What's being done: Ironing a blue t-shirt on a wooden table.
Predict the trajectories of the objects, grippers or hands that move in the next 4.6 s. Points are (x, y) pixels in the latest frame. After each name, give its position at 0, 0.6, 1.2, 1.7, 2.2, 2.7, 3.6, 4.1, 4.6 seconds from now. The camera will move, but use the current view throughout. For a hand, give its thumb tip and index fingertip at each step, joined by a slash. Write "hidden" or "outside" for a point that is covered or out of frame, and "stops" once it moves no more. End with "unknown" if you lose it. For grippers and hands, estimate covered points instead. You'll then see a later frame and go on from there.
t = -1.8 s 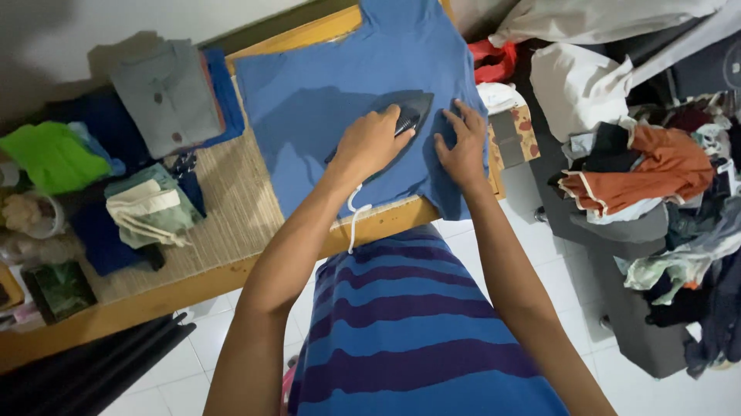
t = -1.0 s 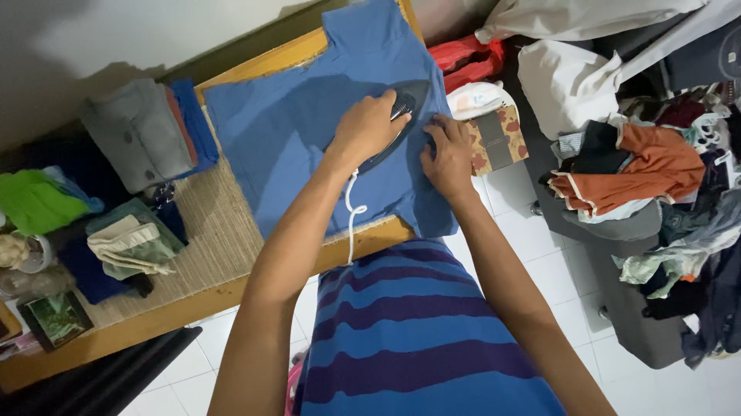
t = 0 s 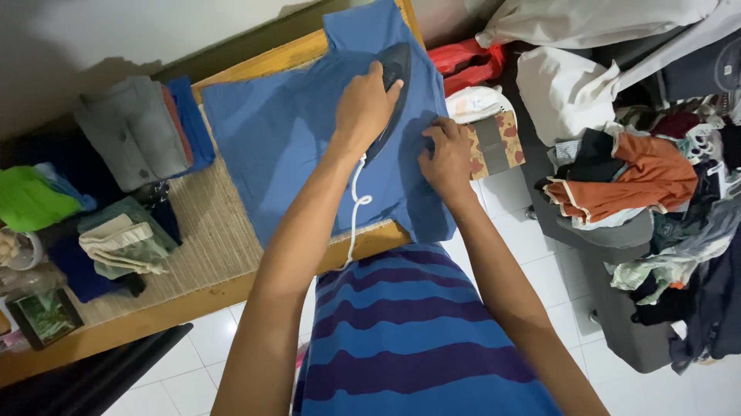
black clothes iron: (381, 102) (372, 113) (342, 126) (321, 147) (327, 174) (335, 158) (274, 200) (308, 163) (285, 160)
left hand: (402, 84)/(381, 78) (389, 96)/(369, 88) (357, 108)/(338, 101) (333, 132)/(315, 126) (348, 175)/(331, 157) (364, 160)/(344, 142) (289, 205)/(276, 193) (331, 162)/(314, 150) (297, 153)/(277, 136)
right hand: (427, 152)/(427, 133) (428, 152)/(427, 134) (430, 151)/(429, 135) (429, 151)/(429, 133) (391, 143)/(391, 113) (394, 143)/(398, 111) (393, 141)/(396, 109) (395, 141)/(399, 107) (374, 88)/(363, 75)

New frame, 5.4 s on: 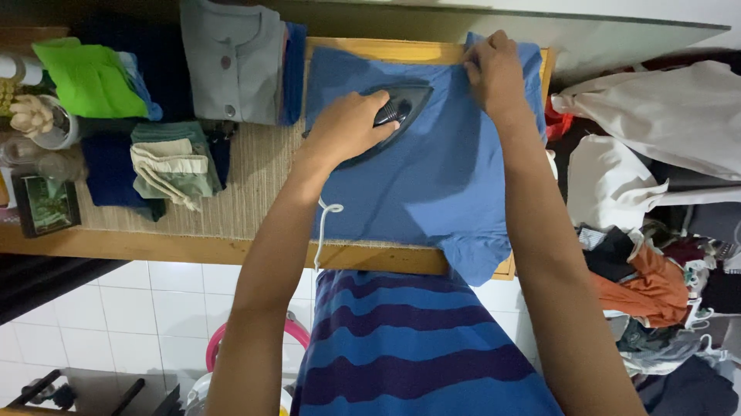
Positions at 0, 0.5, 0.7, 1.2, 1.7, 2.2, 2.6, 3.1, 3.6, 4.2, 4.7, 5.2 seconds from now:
black clothes iron: (372, 118) (389, 110) (390, 104) (389, 104) (393, 107) (398, 101) (397, 101) (396, 102) (397, 103) (392, 103) stops
left hand: (395, 127)/(383, 106) (414, 115)/(402, 98) (417, 103)/(402, 87) (415, 102)/(402, 83) (415, 118)/(409, 93) (420, 106)/(406, 90) (422, 100)/(410, 81) (420, 98)/(408, 79) (420, 98)/(411, 81) (415, 98)/(403, 79) (413, 99)/(402, 80) (406, 97)/(395, 79)
right hand: (466, 68)/(466, 60) (472, 66)/(474, 59) (471, 66)/(473, 61) (470, 89)/(472, 77) (467, 118)/(475, 91) stops

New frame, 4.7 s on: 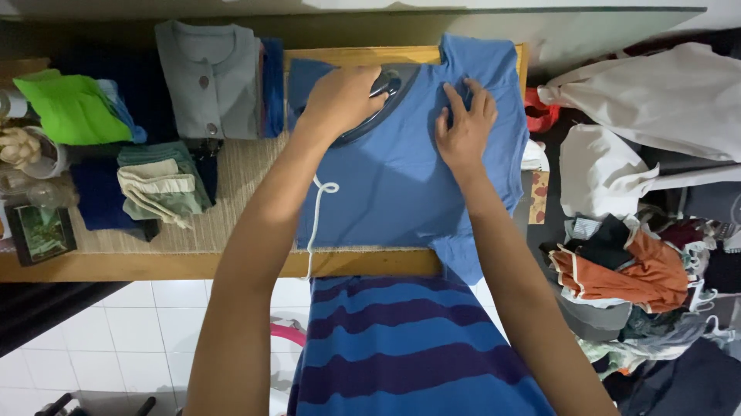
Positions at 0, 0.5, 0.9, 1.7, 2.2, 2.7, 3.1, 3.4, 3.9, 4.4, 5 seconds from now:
black clothes iron: (365, 102) (363, 101) (362, 108) (385, 106) (387, 101) (354, 98) (352, 100) (333, 109) (327, 163) (320, 145) (329, 145)
left hand: (386, 95)/(374, 77) (379, 94)/(367, 77) (383, 123)/(375, 104) (409, 114)/(401, 94) (412, 107)/(401, 90) (373, 96)/(359, 80) (366, 91)/(350, 78) (338, 100)/(318, 92) (334, 161)/(312, 147) (326, 136)/(296, 126) (288, 131)/(287, 132)
right hand: (444, 112)/(446, 85) (447, 112)/(448, 86) (450, 112)/(454, 86) (456, 125)/(458, 103) (456, 126)/(458, 104) (455, 124)/(457, 104) (453, 126)/(456, 104) (453, 122)/(455, 103) (452, 122)/(453, 100) (452, 122)/(454, 101) (446, 115)/(445, 95)

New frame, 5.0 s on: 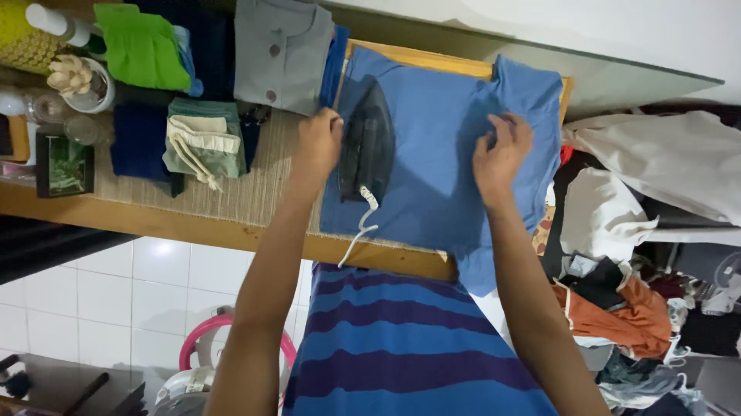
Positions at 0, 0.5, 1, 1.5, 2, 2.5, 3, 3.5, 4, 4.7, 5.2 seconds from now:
blue t-shirt: (440, 159) (448, 155) (446, 148) (444, 146) (444, 144) (442, 143) (444, 145) (443, 145) (444, 146) (448, 148) (447, 143)
left hand: (341, 118)/(337, 120) (343, 128)/(334, 120) (344, 128)/(339, 126) (351, 92)/(351, 73) (359, 79)/(355, 76) (356, 72)/(350, 70) (358, 80)/(356, 79) (355, 90)/(350, 87) (356, 88)/(350, 87) (348, 92)/(347, 83) (349, 88)/(353, 76)
right hand: (489, 136)/(494, 117) (370, 54)/(357, 45) (366, 50)/(353, 45) (370, 53)/(362, 45) (357, 42)/(358, 42) (355, 41)/(356, 39) (361, 43)/(359, 40) (358, 45)/(358, 42) (358, 46)/(358, 41) (364, 46)/(357, 37) (379, 49)/(368, 44)

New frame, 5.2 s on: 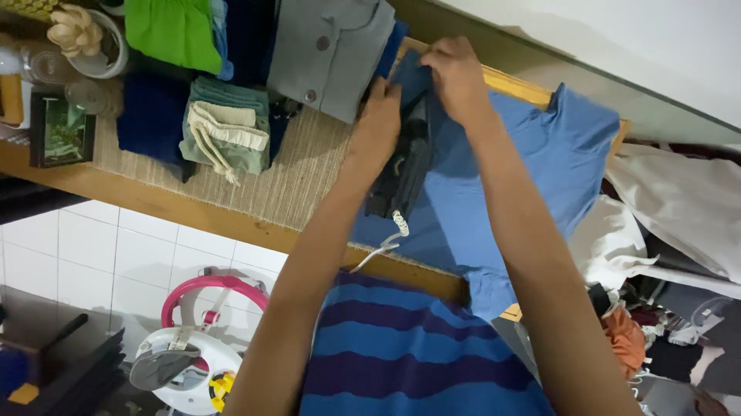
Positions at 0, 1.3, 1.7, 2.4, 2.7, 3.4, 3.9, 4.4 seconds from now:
black clothes iron: (403, 157) (430, 158) (418, 159) (420, 151) (386, 194) (327, 227) (327, 193) (321, 176)
blue t-shirt: (483, 180) (485, 200) stops
left hand: (393, 102)/(399, 88) (452, 149)/(438, 139) (435, 146)/(426, 147) (438, 134)/(425, 135) (400, 180)/(390, 183) (324, 229)/(317, 232) (277, 191)/(283, 189) (270, 175)/(294, 172)
right hand: (435, 66)/(425, 60) (461, 183)/(475, 155) (460, 183)/(475, 154) (460, 183)/(475, 154) (459, 182)/(473, 153) (463, 183)/(475, 156) (425, 234)/(429, 215) (427, 236)/(431, 217)

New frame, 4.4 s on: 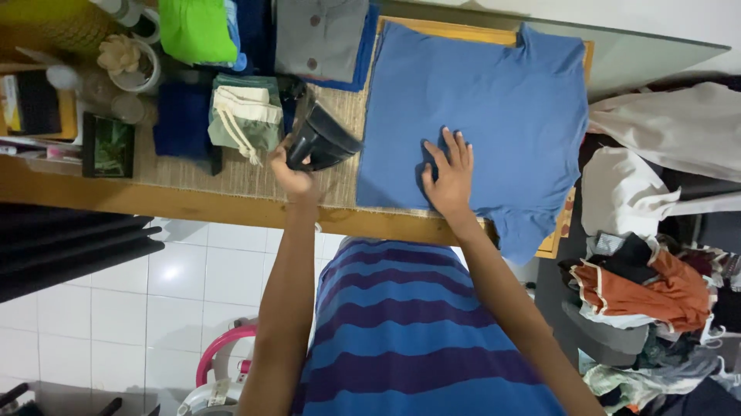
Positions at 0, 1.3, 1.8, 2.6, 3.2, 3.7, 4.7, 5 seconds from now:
blue t-shirt: (471, 125) (471, 125) (471, 125) (479, 129) (480, 128) (471, 141) (474, 141) (477, 139)
left hand: (277, 150)/(298, 144) (300, 212)/(302, 209) (406, 216)/(412, 202) (374, 191)/(361, 182) (360, 185)/(359, 187) (348, 194)/(348, 197) (369, 214)/(353, 190) (394, 197)/(383, 183)
right hand: (430, 165)/(428, 143) (531, 210)/(530, 195) (540, 229)/(564, 216) (548, 216)/(567, 202) (558, 214)/(569, 200) (552, 223)/(559, 210) (534, 246)/(568, 213) (551, 230)/(579, 211)

